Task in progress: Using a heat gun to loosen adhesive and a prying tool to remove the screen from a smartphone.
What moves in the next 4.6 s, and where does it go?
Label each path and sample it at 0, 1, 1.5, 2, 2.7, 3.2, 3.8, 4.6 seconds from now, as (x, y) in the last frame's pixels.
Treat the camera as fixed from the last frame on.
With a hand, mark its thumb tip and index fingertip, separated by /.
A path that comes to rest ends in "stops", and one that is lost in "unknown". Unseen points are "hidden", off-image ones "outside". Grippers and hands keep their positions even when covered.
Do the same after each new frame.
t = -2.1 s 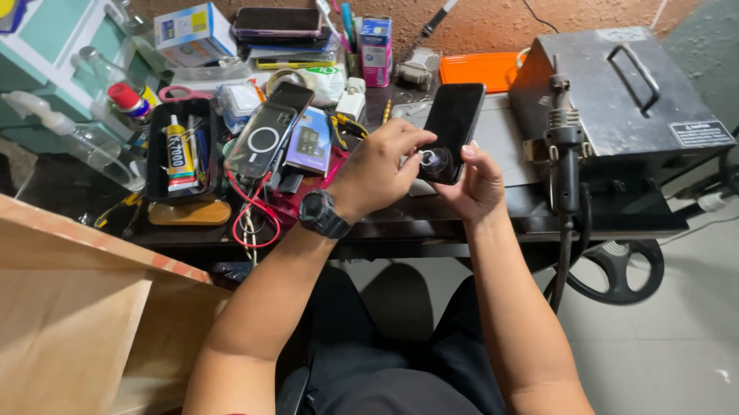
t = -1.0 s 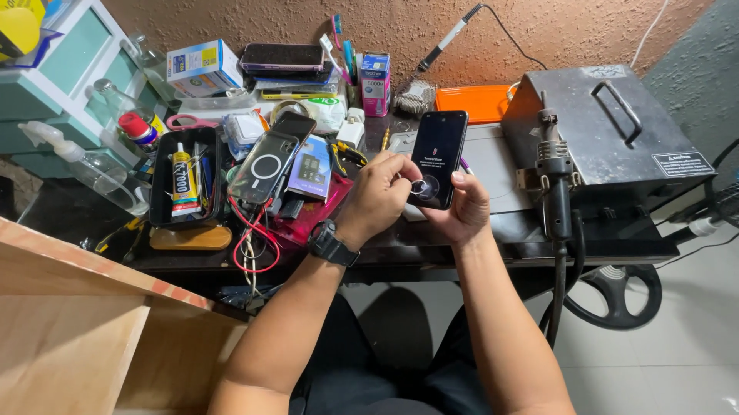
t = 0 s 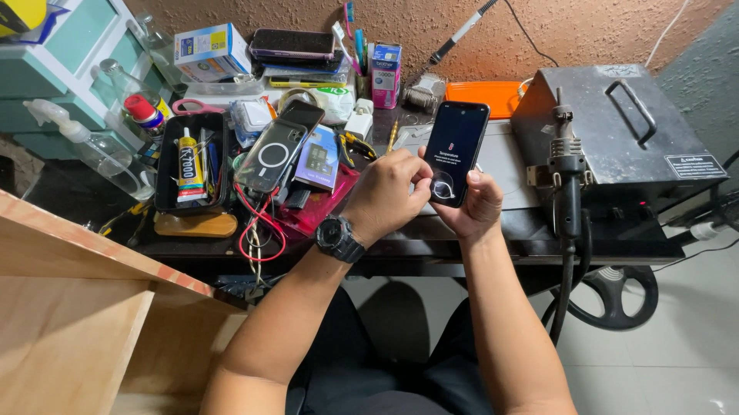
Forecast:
black smartphone: (454, 153) (455, 154) (455, 154) (445, 152) (436, 152) (429, 162) (441, 162) (440, 168)
clear suction cup with metal ring: (442, 187) (425, 170) (345, 154) stops
left hand: (425, 180)/(425, 182) (405, 165)/(400, 163) (331, 148)/(327, 147) (454, 161)/(424, 136) (449, 178)/(436, 136) (442, 186)/(431, 144) (442, 211)/(426, 158) (435, 219)/(422, 170)
right hand: (465, 178)/(449, 144) (465, 184)/(451, 149) (465, 183)/(451, 147) (444, 178)/(439, 136) (415, 190)/(435, 134) (446, 179)/(443, 134) (435, 187)/(444, 135) (440, 195)/(442, 138)

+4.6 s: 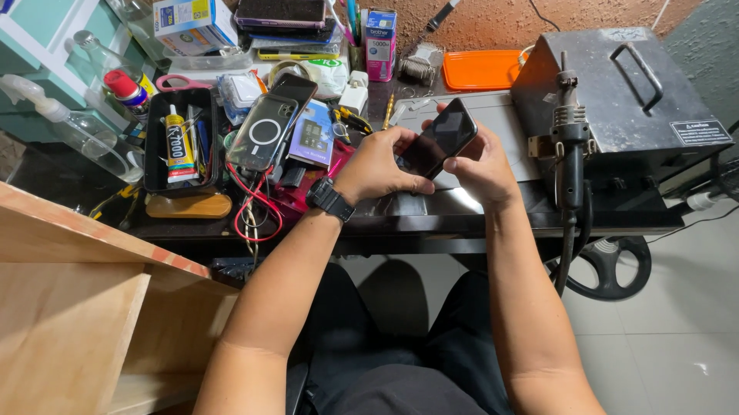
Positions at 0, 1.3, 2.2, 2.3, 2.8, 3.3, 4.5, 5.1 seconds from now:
left hand: (434, 192)/(420, 143) (433, 190)/(422, 140) (427, 188)/(417, 141) (426, 189)/(414, 142) (422, 188)/(414, 143) (419, 188)/(411, 143) (427, 186)/(418, 140) (426, 191)/(417, 143)
right hand: (438, 167)/(439, 107) (440, 165)/(444, 108) (482, 139)/(455, 102) (481, 139)/(454, 103) (476, 139)/(454, 105) (471, 142)/(451, 108) (467, 140)/(449, 107) (456, 150)/(447, 106)

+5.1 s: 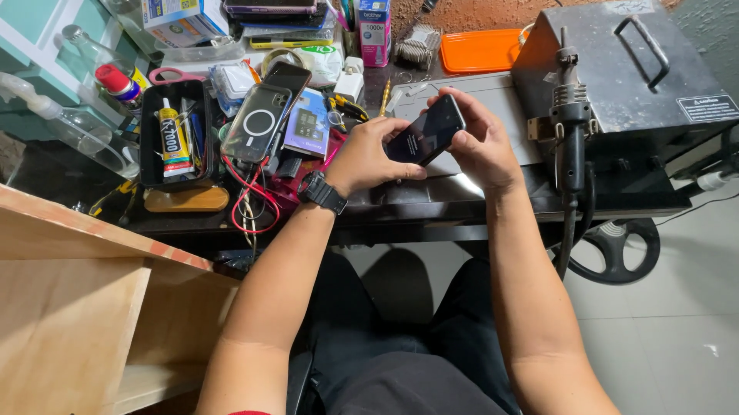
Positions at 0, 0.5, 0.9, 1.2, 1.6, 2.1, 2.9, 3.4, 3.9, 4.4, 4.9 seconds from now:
black smartphone: (424, 133) (423, 133) (419, 135) (420, 133) (410, 132) (405, 137) (423, 130) (414, 121) (416, 133) (424, 142) (425, 147)
left hand: (424, 178)/(413, 129) (423, 175)/(414, 127) (419, 174)/(413, 127) (421, 174)/(414, 127) (401, 162)/(397, 110) (387, 156)/(399, 112) (405, 157)/(408, 106) (403, 152)/(394, 105) (404, 163)/(402, 113) (409, 159)/(416, 115) (416, 150)/(419, 120)
right hand: (452, 135)/(444, 89) (452, 135)/(444, 90) (450, 137)/(443, 94) (450, 137)/(445, 90) (437, 165)/(445, 96) (453, 117)/(432, 117) (471, 105)/(451, 98) (463, 127)/(456, 108) (483, 181)/(483, 161) (543, 230)/(532, 221) (645, 165)/(661, 166)

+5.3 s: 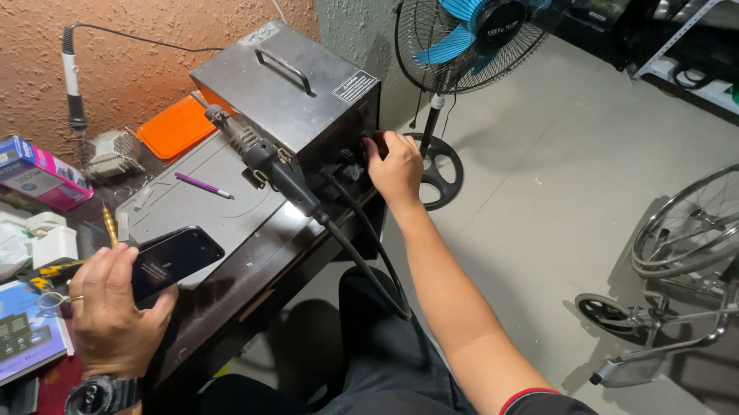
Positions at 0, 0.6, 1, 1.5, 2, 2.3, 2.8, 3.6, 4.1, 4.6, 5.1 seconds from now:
black smartphone: (167, 264) (165, 266) (164, 266) (168, 265) (170, 265) (168, 265) (181, 259) (177, 262) (183, 260) (178, 263) (174, 264)
black heat gun handpiece with hose: (268, 164) (268, 164) (268, 164) (268, 164) (268, 164) (268, 164) (277, 158) (290, 198) (191, 201) (205, 200) (206, 197)
left hand: (164, 271)/(130, 251) (160, 271)/(126, 254) (161, 274)/(127, 254) (161, 274)/(130, 254) (163, 274)/(132, 253) (158, 276)/(129, 254) (187, 277)/(150, 244) (176, 284)/(146, 252) (177, 284)/(151, 249) (169, 286)/(142, 251) (175, 288)/(139, 254)
right hand: (366, 140)/(375, 145) (372, 148)/(378, 129) (366, 153)/(368, 144) (345, 164)/(353, 159) (345, 159)/(355, 162) (350, 164)/(350, 159) (357, 203)/(338, 182) (346, 150)/(318, 160) (213, 176)/(175, 163) (233, 171)/(194, 154) (253, 169)/(205, 152)

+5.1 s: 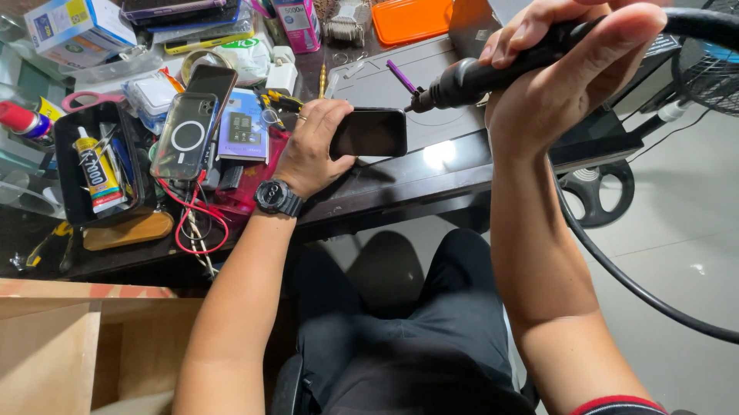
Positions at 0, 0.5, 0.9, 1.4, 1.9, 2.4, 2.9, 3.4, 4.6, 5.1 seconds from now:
black smartphone: (365, 133) (363, 127) (359, 120) (359, 118) (360, 118) (361, 120) (363, 121) (365, 125) (371, 133) (367, 133)
black heat gun handpiece with hose: (502, 69) (499, 75) (498, 89) (496, 92) (493, 95) (495, 87) (492, 78) (491, 70) hidden (452, 29)
left hand: (351, 154)/(351, 109) (351, 150)/(343, 104) (351, 145)/(337, 100) (352, 146)/(337, 100) (352, 146)/(337, 101) (353, 147)/(338, 102) (353, 147)/(339, 103) (355, 149)/(343, 106) (359, 158)/(354, 113) (355, 155)/(352, 111)
right hand: (640, 45)/(550, 19) (630, 51)/(536, 30) (632, 63)/(566, 25) (625, 72)/(564, 35) (614, 85)/(555, 41) (619, 71)/(560, 29) (619, 55)/(551, 16) (610, 49)/(517, 25) unknown

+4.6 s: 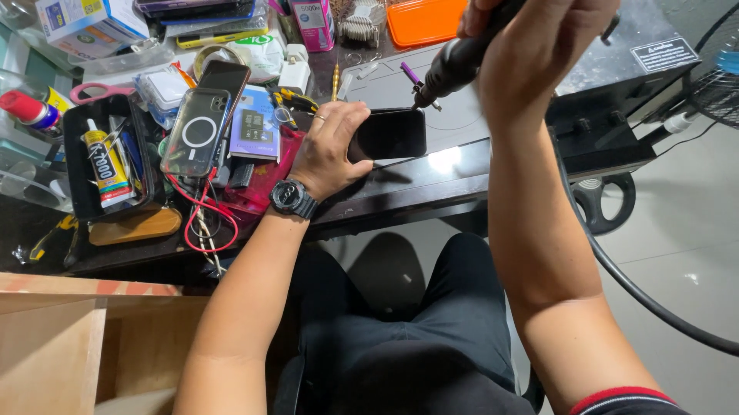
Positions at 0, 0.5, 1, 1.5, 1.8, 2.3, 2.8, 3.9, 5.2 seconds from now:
black heat gun handpiece with hose: hidden (497, 30) (523, 46) (527, 62) (529, 67) (519, 45) (536, 62) (524, 73) (504, 68)
left hand: (370, 158)/(368, 113) (366, 155)/(366, 111) (366, 155)/(369, 111) (363, 151)/(363, 104) (364, 153)/(362, 104) (368, 155)/(367, 107) (368, 151)/(362, 101) (370, 150)/(358, 99) (368, 147)/(356, 98)

